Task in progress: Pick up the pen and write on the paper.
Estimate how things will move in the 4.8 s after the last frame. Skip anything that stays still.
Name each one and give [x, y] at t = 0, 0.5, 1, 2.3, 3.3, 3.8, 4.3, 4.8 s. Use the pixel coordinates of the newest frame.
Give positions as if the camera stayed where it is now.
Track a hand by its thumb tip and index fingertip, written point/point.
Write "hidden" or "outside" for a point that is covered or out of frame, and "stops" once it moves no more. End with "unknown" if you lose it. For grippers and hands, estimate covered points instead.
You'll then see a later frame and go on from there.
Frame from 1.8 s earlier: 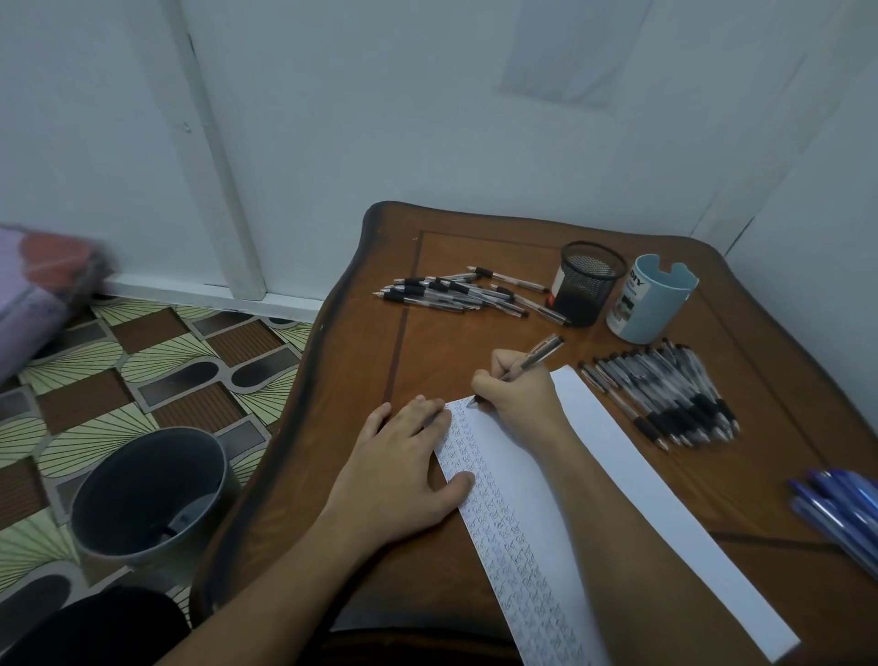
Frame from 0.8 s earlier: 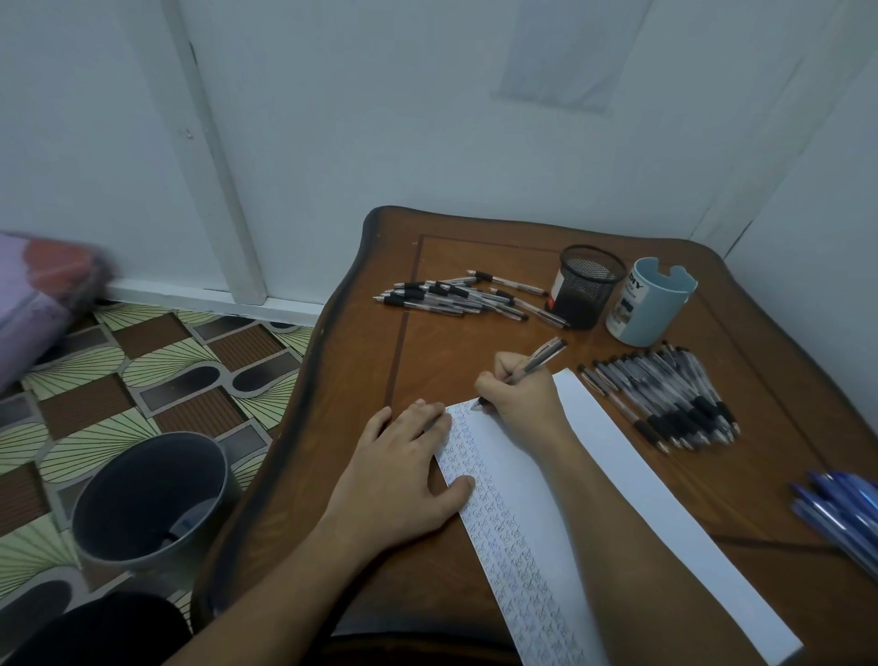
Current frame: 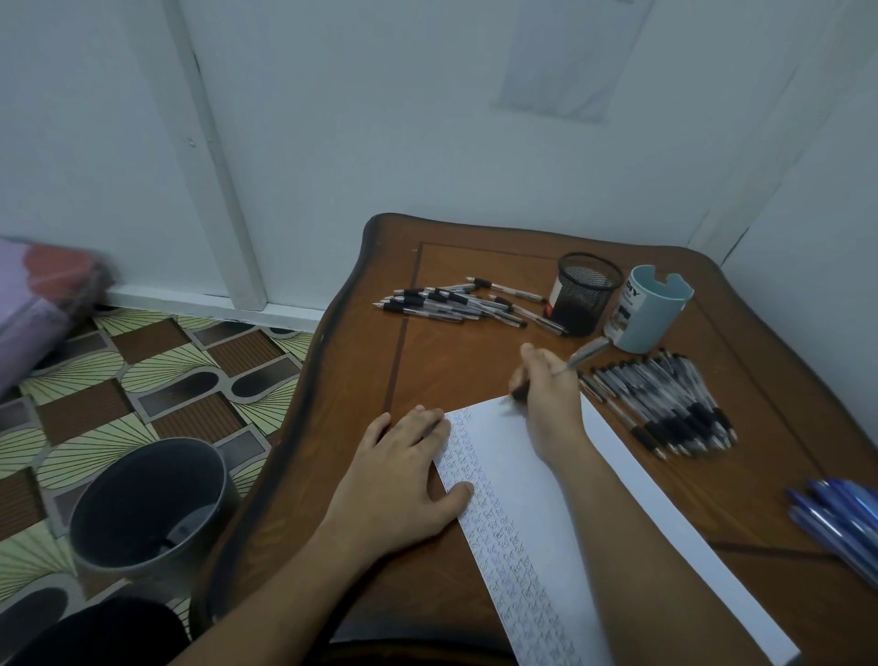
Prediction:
clear pen with black grip: [556, 371] [575, 353] hidden hidden hidden hidden hidden hidden
clear pen with black grip: [497, 314] [497, 314] [497, 314] [556, 365] [524, 386] stops
right hand: [524, 338]/[514, 372] [562, 339]/[552, 348] [572, 354]/[562, 339] [549, 294]/[546, 299] [474, 389]/[502, 406] [477, 394]/[505, 407] stops

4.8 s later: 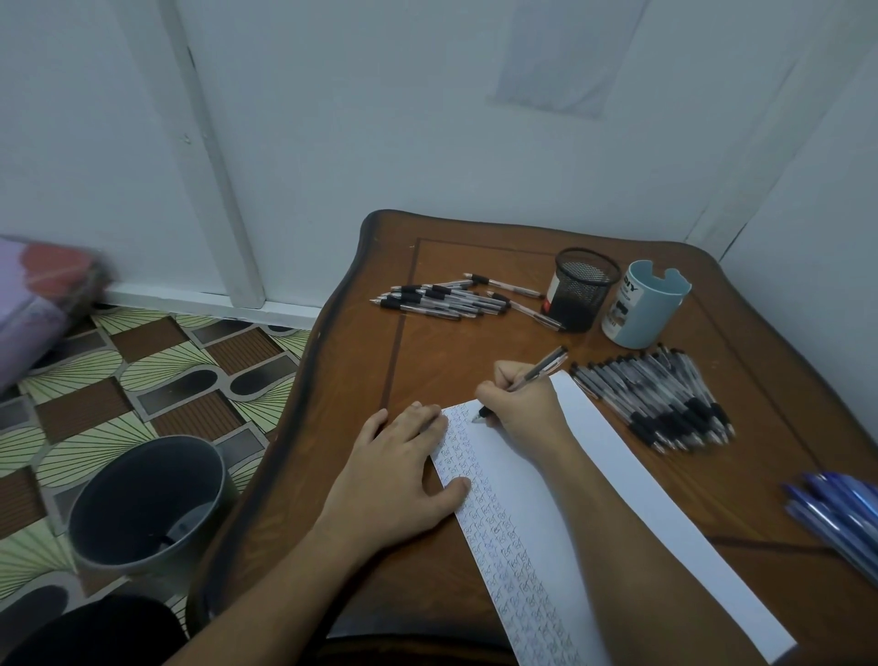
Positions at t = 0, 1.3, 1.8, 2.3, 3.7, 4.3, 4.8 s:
clear pen with black grip: [521, 382] [577, 348] hidden hidden hidden hidden hidden
clear pen with black grip: [528, 312] [528, 312] [528, 312] [522, 312] [525, 384] stops
right hand: [478, 386]/[502, 401] [578, 355]/[563, 335] [552, 338]/[553, 317] [545, 326]/[551, 322] [479, 365]/[486, 385] [476, 394]/[506, 410] [479, 390]/[509, 406]

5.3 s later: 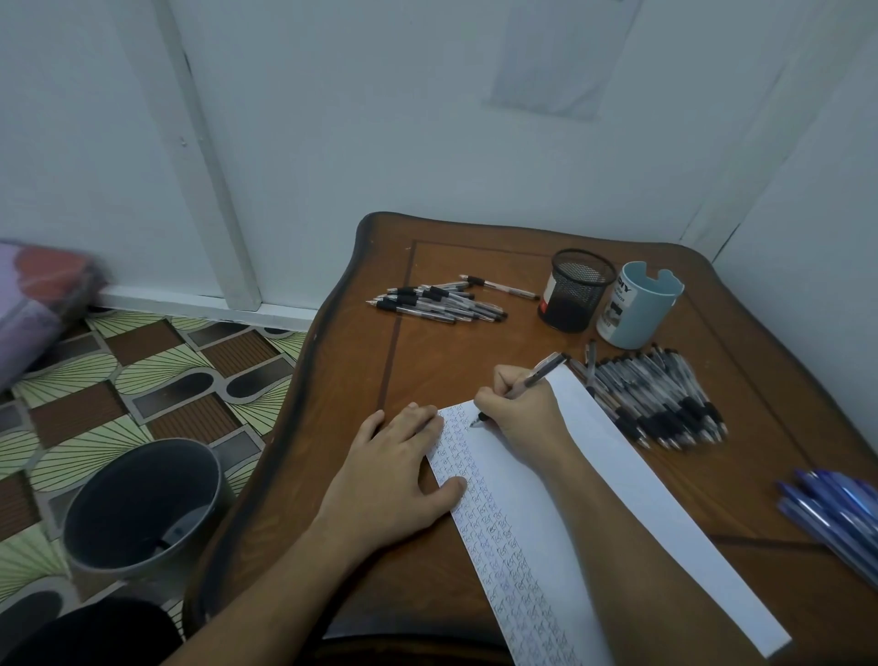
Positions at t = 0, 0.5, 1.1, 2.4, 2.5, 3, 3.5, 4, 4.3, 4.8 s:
clear pen with black grip: [520, 389] [521, 388] [536, 374] hidden hidden hidden hidden hidden hidden hidden
clear pen with black grip: hidden hidden hidden [465, 303] [465, 303] [478, 296] [517, 347] [468, 318] [463, 324] [464, 330]
left hand: [466, 475]/[447, 405] [465, 474]/[446, 404] [465, 474]/[447, 402] [451, 456]/[431, 393] [448, 454]/[431, 392] [442, 456]/[427, 394] [442, 454]/[424, 390] [425, 419]/[409, 366] [420, 405]/[406, 357] [416, 402]/[404, 347]
right hand: [477, 391]/[507, 408] [481, 394]/[509, 407] [545, 332]/[519, 346] [495, 325]/[484, 313] [473, 323]/[464, 301] [498, 288]/[495, 292] [526, 275]/[521, 277] [474, 293]/[451, 318] [424, 308]/[428, 326] [426, 340]/[447, 346]

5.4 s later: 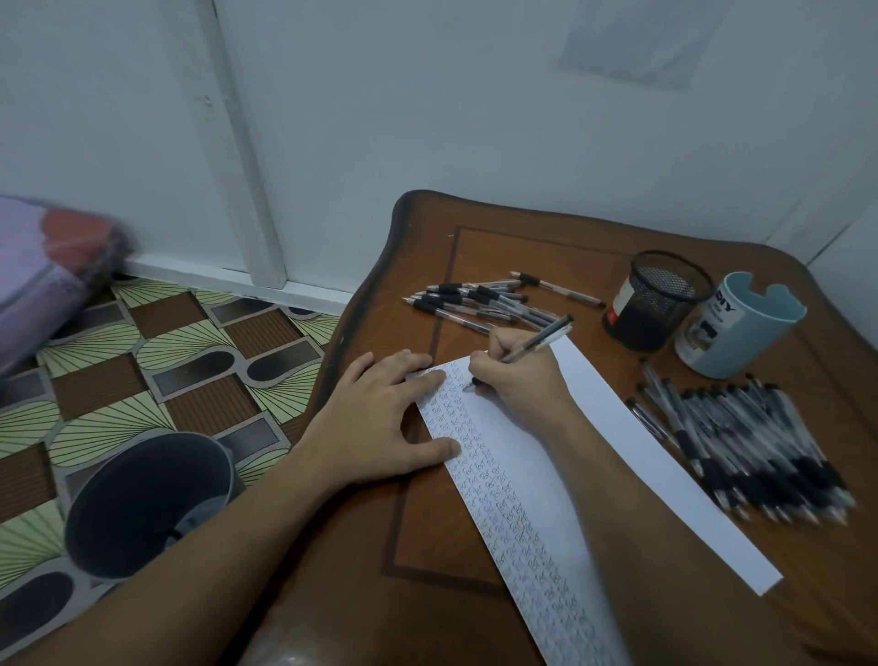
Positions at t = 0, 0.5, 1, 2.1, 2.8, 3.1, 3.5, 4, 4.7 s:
clear pen with black grip: [520, 352] [521, 351] [522, 350] [550, 326] hidden hidden hidden hidden hidden
clear pen with black grip: [454, 317] [454, 317] [454, 317] [454, 317] [454, 317] [454, 317] [486, 308] [551, 363] [544, 321]
right hand: [470, 356]/[492, 373] [475, 352]/[499, 370] [476, 354]/[500, 370] [554, 287]/[526, 303] [697, 389]/[697, 378] [511, 332]/[504, 326] [502, 308]/[512, 307] [551, 293]/[531, 286] [543, 297]/[518, 307]

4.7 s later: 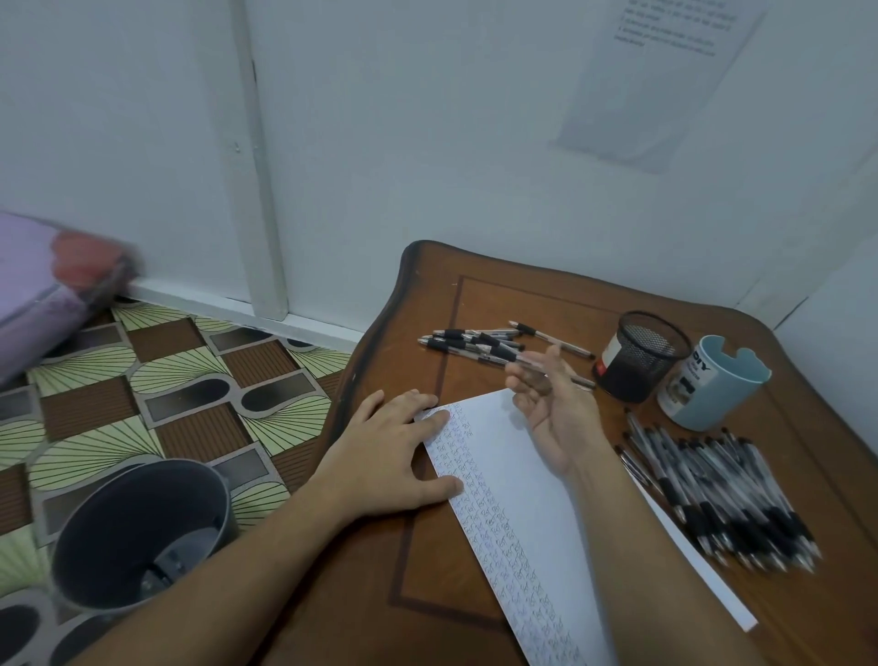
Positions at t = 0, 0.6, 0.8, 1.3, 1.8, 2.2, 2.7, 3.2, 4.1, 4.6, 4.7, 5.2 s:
clear pen with black grip: [543, 371] [529, 403] [527, 406] [525, 406] [526, 405] [526, 406] [527, 405] [570, 396] hidden hidden hidden hidden
clear pen with black grip: hidden hidden hidden hidden hidden hidden hidden hidden [524, 356] [524, 356] [522, 350] [587, 371]
right hand: [542, 349]/[519, 357] [480, 404]/[501, 422] [480, 409]/[499, 426] [476, 405]/[497, 426] [482, 405]/[502, 423] [480, 406]/[500, 425] [485, 405]/[503, 423] [542, 362]/[531, 374] [663, 428]/[667, 415] [557, 369]/[545, 370] [559, 371]/[554, 375] [618, 328]/[614, 319]

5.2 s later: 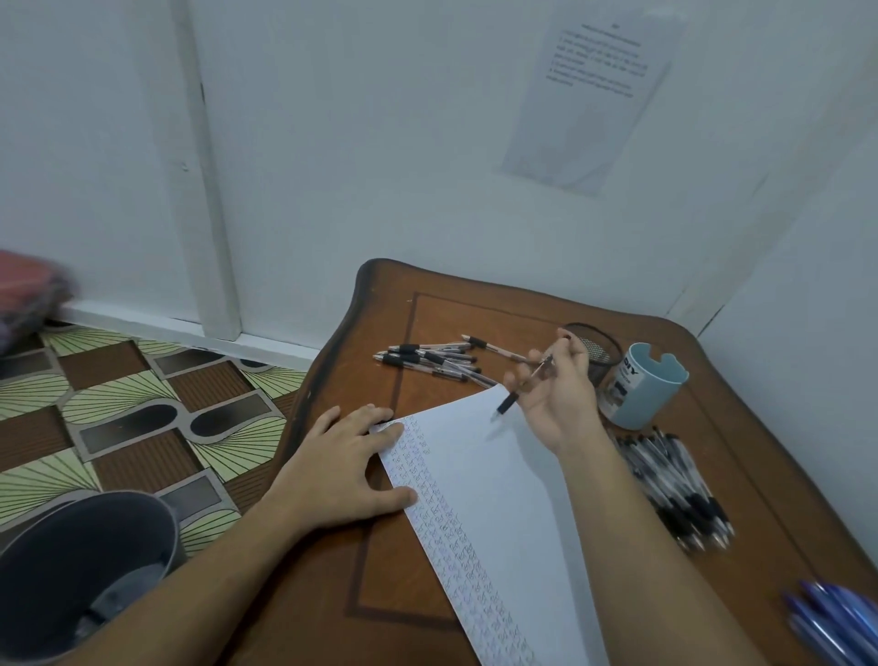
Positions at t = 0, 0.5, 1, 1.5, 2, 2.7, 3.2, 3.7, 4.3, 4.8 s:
clear pen with black grip: [530, 379] [489, 386] [477, 420] [478, 419] [481, 420] [482, 420] [484, 420] [507, 411] [519, 429] hidden
right hand: [556, 339]/[551, 331] [528, 352]/[478, 369] [443, 404]/[438, 417] [437, 426]/[459, 441] [437, 424]/[457, 440] [439, 424]/[459, 441] [441, 423]/[459, 440] [491, 375]/[471, 397] [505, 402]/[503, 413] [593, 416]/[590, 408]

